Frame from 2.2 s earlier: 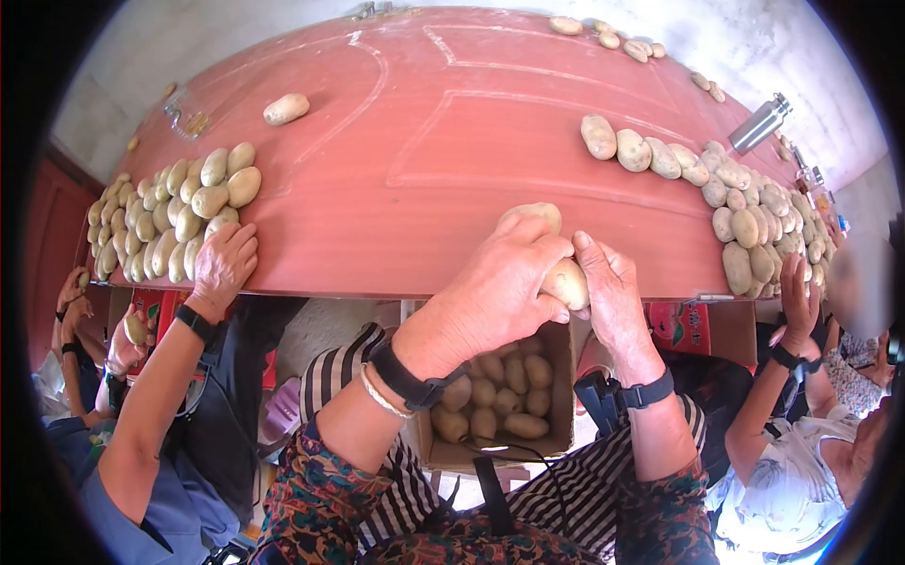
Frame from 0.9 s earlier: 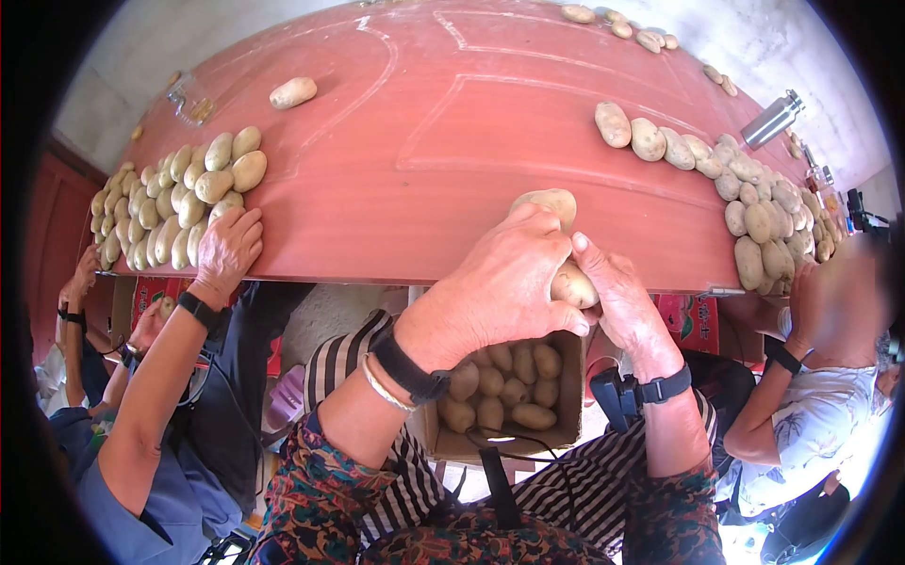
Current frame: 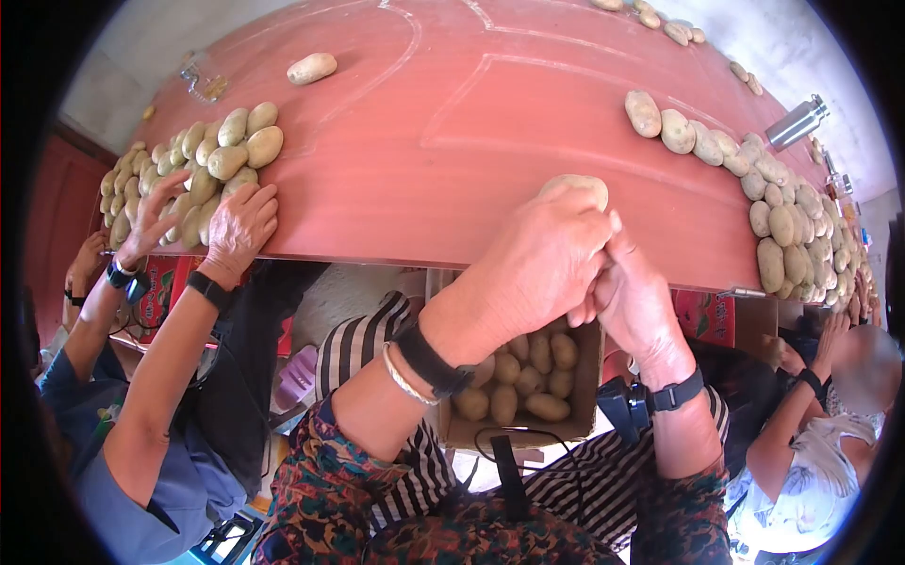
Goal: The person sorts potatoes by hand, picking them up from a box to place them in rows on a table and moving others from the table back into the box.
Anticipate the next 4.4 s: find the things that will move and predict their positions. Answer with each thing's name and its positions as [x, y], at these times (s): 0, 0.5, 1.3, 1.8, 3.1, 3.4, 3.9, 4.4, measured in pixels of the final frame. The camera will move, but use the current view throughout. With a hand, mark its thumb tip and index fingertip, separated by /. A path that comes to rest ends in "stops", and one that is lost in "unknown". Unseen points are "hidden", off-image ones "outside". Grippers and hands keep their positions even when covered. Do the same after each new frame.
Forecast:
plump tan potato: [577, 192] [577, 192] [612, 212] [625, 219] hidden hidden hidden hidden
oval tan potato: [642, 113] [642, 113] [642, 113] [642, 113] [642, 113] [640, 119] [623, 143] [631, 224]
rounded pale potato: [677, 131] [677, 131] [677, 131] [677, 131] [677, 131] [674, 141] [672, 187] [665, 242]
left hand: [599, 246]/[599, 237] [516, 114]/[534, 128] [549, 145]/[545, 154] [635, 203]/[614, 191] [594, 162]/[607, 167] [605, 170]/[618, 171] [607, 178]/[621, 175] [620, 219]/[624, 211]
right hand: [621, 211]/[572, 254] [737, 175]/[713, 179] [594, 244]/[614, 177] [633, 254]/[643, 202] [648, 185]/[654, 167] [634, 86]/[656, 85] [607, 158]/[637, 138] [632, 262]/[646, 218]

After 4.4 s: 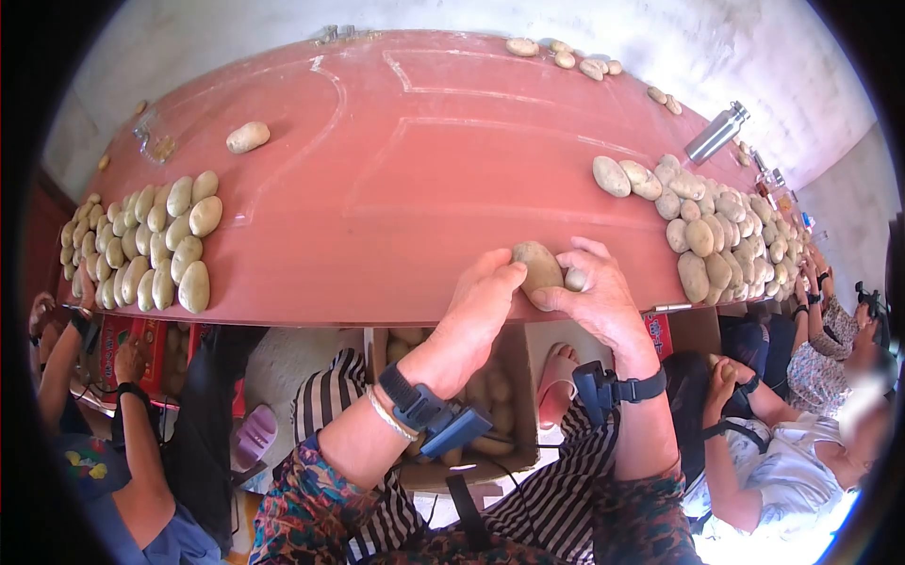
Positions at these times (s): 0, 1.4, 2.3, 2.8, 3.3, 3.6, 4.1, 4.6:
rounded pale potato: [575, 277] [571, 287] [513, 342] hidden hidden hidden hidden hidden
long pale potato: [611, 175] [611, 175] [611, 175] [611, 175] [607, 174] [609, 177] [598, 206] [572, 254]
oblong yellowish potato: [641, 179] [641, 179] [641, 179] [641, 179] [637, 194] [634, 205] [629, 223] hidden
left hand: [518, 266]/[526, 257] [521, 230]/[552, 261] [542, 295]/[554, 295] [518, 267]/[533, 267] [521, 269]/[536, 268] [528, 269]/[541, 270] [539, 277]/[548, 273] [541, 280]/[541, 276]
right hand: [540, 301]/[552, 258] [596, 257]/[582, 229] [551, 282]/[545, 273] [535, 300]/[533, 285] [604, 167]/[625, 153] [590, 169]/[616, 169] [580, 194]/[608, 204] [558, 270]/[587, 245]

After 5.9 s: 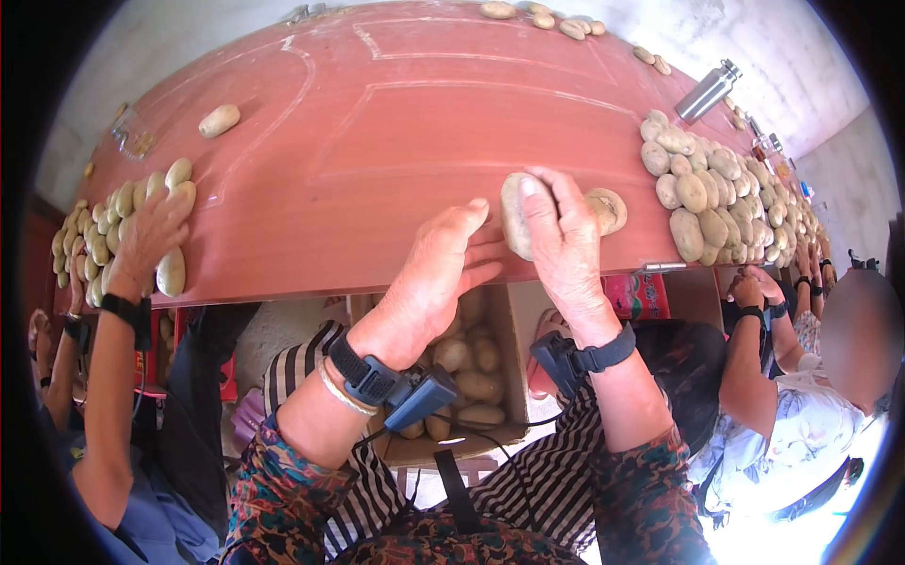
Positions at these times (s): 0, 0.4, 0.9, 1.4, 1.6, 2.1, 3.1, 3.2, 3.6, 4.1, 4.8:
long pale potato: [520, 215] [477, 251] [423, 330] hidden hidden hidden hidden hidden hidden hidden hidden
oblong yellowish potato: [604, 210] [604, 210] [590, 217] [573, 210] [564, 208] [511, 233] [490, 225] [487, 222] [493, 221] [510, 221] [518, 222]
left hand: [483, 198]/[502, 214] [492, 193]/[497, 226] [473, 301]/[466, 299] [490, 230]/[495, 223] [510, 231]/[490, 204] [536, 263]/[513, 235] [508, 256]/[478, 227] [506, 253]/[474, 225] [488, 259]/[464, 211] [509, 260]/[484, 205] [497, 236]/[481, 223]
right hand: [526, 185]/[528, 173] [562, 177]/[575, 159] [594, 188]/[616, 176] [558, 215]/[564, 184] [573, 181]/[555, 178] [532, 180]/[513, 218] [529, 176]/[477, 210] [521, 180]/[474, 208] [466, 228]/[478, 204] [488, 223]/[497, 183] [500, 259]/[502, 179]

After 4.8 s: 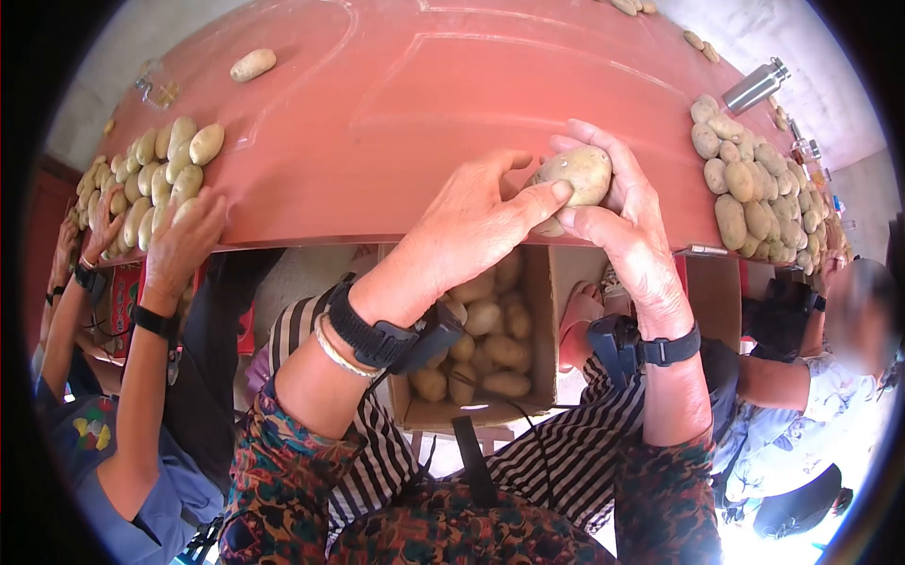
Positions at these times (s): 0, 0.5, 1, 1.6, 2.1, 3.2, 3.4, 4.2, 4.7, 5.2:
oblong yellowish potato: [570, 184] [543, 239] [457, 363] stops
left hand: [568, 185]/[542, 175] [575, 232]/[542, 229] [514, 224]/[516, 215] [515, 229]/[509, 223] [505, 388]/[505, 371] [512, 327]/[509, 323] [573, 295]/[577, 288] [521, 282]/[525, 275] [538, 207]/[538, 202] [524, 174]/[523, 172]
right hand: [567, 211]/[571, 131] [548, 251]/[545, 182] [532, 246]/[516, 213] [530, 239]/[516, 216] [625, 160]/[614, 148] [689, 175]/[680, 163] [682, 179]/[674, 167] [581, 238]/[580, 229] [565, 268]/[565, 265] [512, 330]/[510, 315]

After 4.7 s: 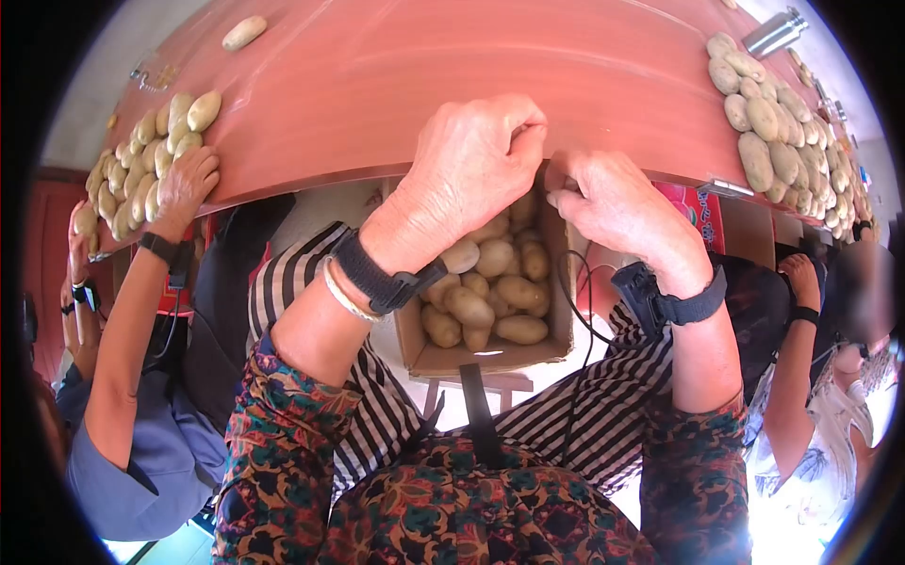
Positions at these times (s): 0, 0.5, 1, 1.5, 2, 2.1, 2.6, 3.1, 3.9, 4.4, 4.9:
oblong tan potato: [519, 292] [519, 292] [507, 283] [491, 272] [690, 141] [714, 129] [699, 134] [718, 141] stops
left hand: [531, 128]/[533, 123] [508, 89]/[509, 89] [487, 79]/[491, 79] [496, 82]/[500, 84] [522, 98]/[528, 90] [526, 102]/[532, 95] [532, 111]/[538, 104] [535, 108]/[532, 111] [522, 111]/[518, 112] [525, 113]/[521, 115] [533, 113]/[529, 118]
right hand: [570, 198]/[571, 195] [520, 271]/[519, 255] [517, 295]/[514, 275] [497, 256]/[474, 247] [682, 132]/[691, 103] [699, 133]/[720, 100] [697, 139]/[715, 116] [716, 144]/[726, 122] [724, 142]/[733, 126] [729, 126]/[750, 116] [570, 158]/[562, 144]

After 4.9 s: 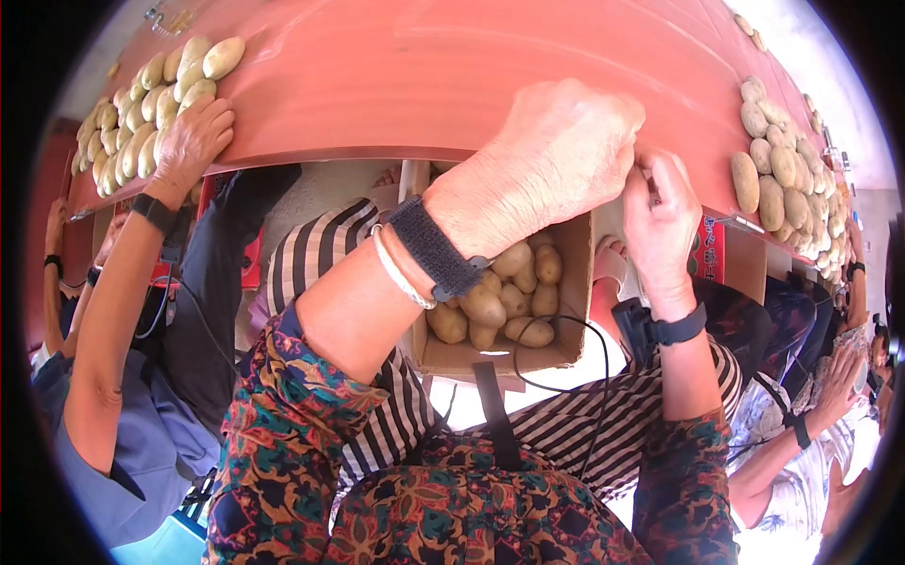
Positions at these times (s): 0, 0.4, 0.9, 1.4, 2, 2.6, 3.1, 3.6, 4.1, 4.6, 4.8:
round tan potato: hidden hidden hidden [563, 249] [654, 201] [680, 139] [731, 174] [720, 165] [725, 171] stops
left hand: [622, 129]/[613, 132] [618, 125]/[609, 124] [618, 124]/[608, 127] [641, 159]/[613, 150] [651, 241]/[681, 167] [697, 170]/[683, 117] [741, 205]/[735, 151] [721, 194]/[712, 141] [720, 172]/[708, 138] [542, 248]/[533, 245] [506, 268]/[511, 249]
right hand: [630, 175]/[627, 161] [522, 245]/[520, 230] [511, 278]/[507, 247] [550, 239]/[551, 217] [659, 198]/[640, 185] [623, 220]/[593, 216] [531, 305]/[527, 292] [559, 312]/[549, 296] [612, 277]/[608, 273] [653, 254]/[647, 248] [636, 243]/[632, 241]

